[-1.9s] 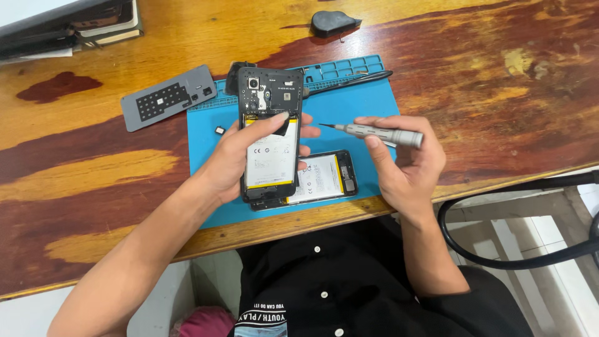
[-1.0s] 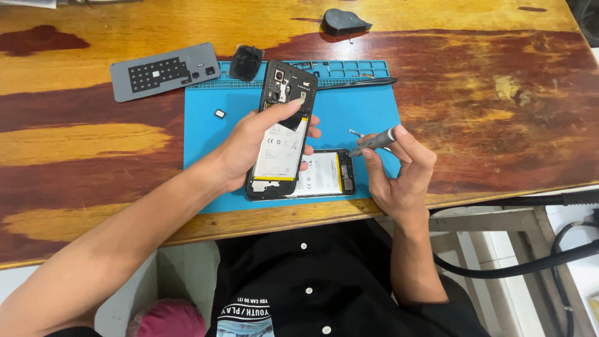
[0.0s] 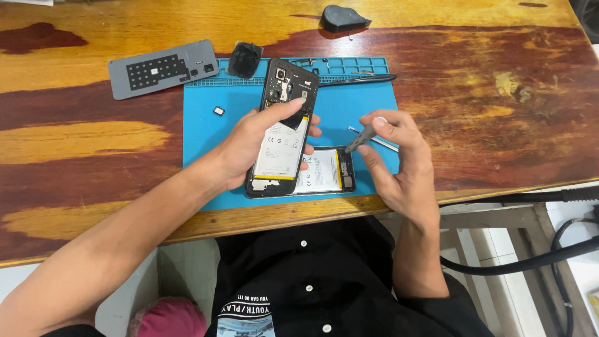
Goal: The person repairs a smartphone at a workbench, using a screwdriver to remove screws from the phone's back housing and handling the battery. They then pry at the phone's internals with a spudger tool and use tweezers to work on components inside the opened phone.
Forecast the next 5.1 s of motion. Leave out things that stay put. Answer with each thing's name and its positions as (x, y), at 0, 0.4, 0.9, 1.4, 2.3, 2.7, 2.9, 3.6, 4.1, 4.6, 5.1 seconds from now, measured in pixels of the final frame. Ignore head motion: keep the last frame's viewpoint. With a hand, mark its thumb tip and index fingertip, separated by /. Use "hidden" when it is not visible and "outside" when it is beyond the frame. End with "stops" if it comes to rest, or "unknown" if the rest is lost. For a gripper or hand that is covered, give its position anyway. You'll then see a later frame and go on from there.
black smartphone with open back and white battery: (284, 128) (283, 126) (262, 103) (259, 100) (249, 84) (248, 82) (247, 81) (249, 83) (253, 84) (254, 84) (309, 122)
silver precision screwdriver: (363, 137) (363, 133) (364, 165) (317, 182) (318, 167) (317, 166) (315, 164) (324, 169) (323, 169) (339, 163) (403, 142)
left hand: (296, 99)/(317, 120) (294, 94)/(318, 118) (267, 116)/(301, 81) (262, 118)/(294, 78) (197, 49)/(271, 64) (194, 48)/(271, 63) (196, 47)/(271, 62) (192, 49)/(272, 63) (198, 48)/(278, 63) (211, 44)/(284, 63) (318, 82)/(347, 113)
right hand: (358, 148)/(377, 122) (357, 142)/(377, 117) (358, 167)/(411, 160) (308, 188)/(355, 183) (313, 177)/(321, 150) (314, 180)/(320, 144) (311, 179)/(319, 141) (320, 177)/(325, 156) (319, 178)/(324, 155) (336, 171)/(340, 153) (396, 143)/(402, 131)

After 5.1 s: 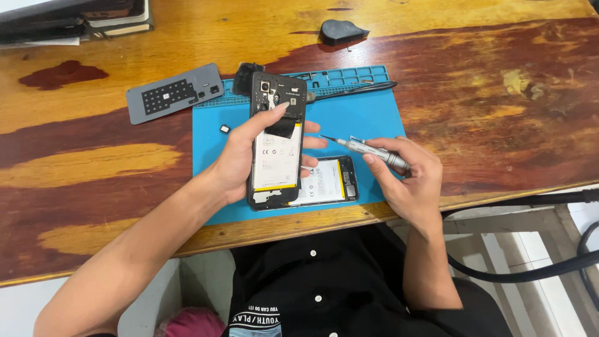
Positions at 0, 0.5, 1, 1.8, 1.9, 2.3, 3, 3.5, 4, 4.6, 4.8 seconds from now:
black smartphone with open back and white battery: (277, 139) (275, 137) (279, 139) (275, 132) stops
silver precision screwdriver: (373, 153) (369, 153) (372, 151) (415, 164) (414, 164) (404, 159) (378, 151) (371, 152) (355, 163) (346, 172) (341, 164)
left hand: (278, 103)/(316, 128) (277, 102)/(315, 123) (281, 102)/(319, 124) (278, 98)/(313, 120) (277, 99)/(310, 120) (279, 97)/(308, 120) (278, 98)/(307, 121) stops
right hand: (365, 155)/(370, 142) (362, 154)/(367, 142) (365, 154)/(371, 141) (409, 167)/(422, 156) (406, 167)/(420, 160) (401, 162)/(400, 143) (375, 155)/(400, 135) (370, 157)/(390, 134) (359, 170)/(367, 151) (340, 178)/(351, 158) (339, 177)/(345, 155)

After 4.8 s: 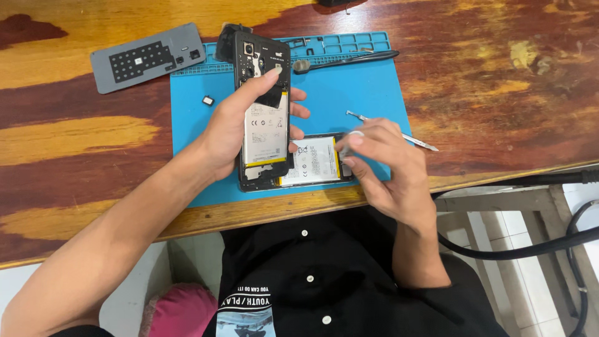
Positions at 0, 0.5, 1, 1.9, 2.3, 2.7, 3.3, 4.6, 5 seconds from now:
black smartphone with open back and white battery: (264, 106) (262, 107) (166, 60) (179, 55) (182, 57) (184, 60) (204, 64) (205, 107) (212, 81)
second opened smartphone with exposed battery: (299, 162) (299, 162) (299, 162) (304, 163) (391, 96) (450, 86) (434, 87) (426, 99) (426, 99)
silver precision screwdriver: (346, 146) (358, 148) (359, 147) (345, 177) (431, 121) (469, 101) (449, 115) (354, 100) (371, 91)
thin metal spudger: (392, 131) (392, 131) (392, 131) (392, 131) (392, 131) (392, 131) (392, 131) (392, 131) (360, 143)
left hand: (270, 71)/(302, 98) (266, 68)/(301, 95) (97, 5)/(196, 10) (130, 1)/(221, 16) (139, 4)/(225, 20) (144, 6)/(228, 23) (165, 9)/(250, 27) (146, 56)/(232, 58) (175, 42)/(212, 49)
right hand: (341, 161)/(352, 137) (350, 159)/(371, 133) (349, 157)/(372, 135) (315, 203)/(336, 139) (391, 135)/(432, 91) (434, 101)/(483, 94) (421, 110)/(470, 100) (341, 106)/(344, 89) (355, 148)/(360, 141)

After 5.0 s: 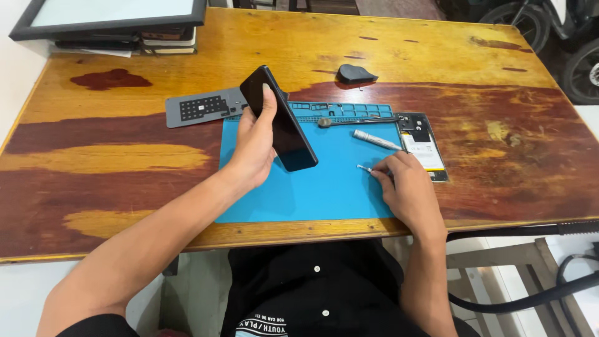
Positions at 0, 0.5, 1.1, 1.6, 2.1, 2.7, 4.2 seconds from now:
black smartphone with open back and white battery: (280, 118) (252, 89) (183, 68) (210, 72) (270, 136) (267, 160) (267, 160)
thin metal spudger: (376, 171) (345, 176) (351, 174) stops
left hand: (266, 91)/(279, 99) (238, 52)/(259, 65) (144, 23)/(185, 33) (181, 23)/(221, 42) (277, 95)/(277, 98) (275, 136)/(257, 108) (328, 149)/(325, 140)
right hand: (373, 173)/(378, 168) (338, 182)/(342, 171) (255, 101)/(268, 70) (251, 144)/(254, 137) (331, 123)/(344, 122) (311, 133)/(321, 130) (366, 138)/(373, 125)

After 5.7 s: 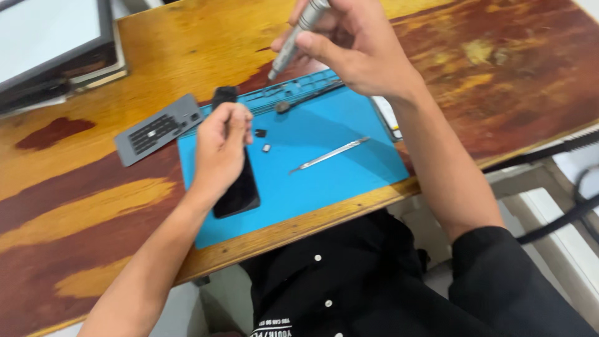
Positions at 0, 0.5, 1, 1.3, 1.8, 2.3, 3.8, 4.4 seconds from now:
silver precision screwdriver: (296, 39) (265, 76) (264, 76) (264, 75) (264, 77) (306, 94) (438, 8) (417, 91)
left hand: (242, 109)/(250, 121) (240, 110)/(251, 124) (239, 110)/(250, 124) (239, 110)/(250, 123) (238, 110)/(249, 124) (265, 126)/(267, 140) (374, 70)/(408, 50) (374, 136)/(392, 120)
right hand: (300, 40)/(298, 27) (267, 76)/(268, 61) (266, 78)/(270, 66) (266, 74)/(270, 63) (267, 80)/(268, 65) (284, 117)/(309, 71) (429, 19)/outside (413, 100)/(424, 79)

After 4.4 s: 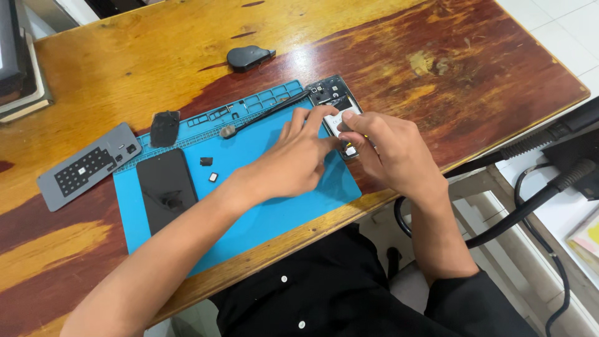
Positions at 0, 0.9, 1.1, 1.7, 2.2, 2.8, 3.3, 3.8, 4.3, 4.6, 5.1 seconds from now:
silver precision screwdriver: (345, 129) (347, 131) (362, 130) (344, 139) (348, 137) (282, 157) (226, 175) (217, 186) stops
black rounded pad: (165, 128) (165, 128) (165, 128) (165, 128) (165, 128) (165, 128) (165, 128) (165, 128) (167, 135) (179, 119) (209, 101)
left hand: (315, 169)/(332, 150) (308, 156)/(331, 129) (225, 149)/(236, 130) (136, 159)/(120, 158) (178, 194)/(132, 154) (200, 200)/(121, 179) (201, 208)/(127, 189) (199, 214)/(123, 185) (196, 213)/(116, 186) (194, 216)/(136, 202) (202, 200)/(132, 165)
right hand: (346, 135)/(351, 117) (350, 138)/(357, 117) (362, 133)/(368, 111) (349, 137)/(360, 113) (354, 141)/(373, 120) (296, 156)/(268, 139) (255, 164)/(232, 154) (250, 98)/(241, 85) (109, 165)/(113, 139) (121, 144)/(127, 132) (165, 112)/(168, 102)

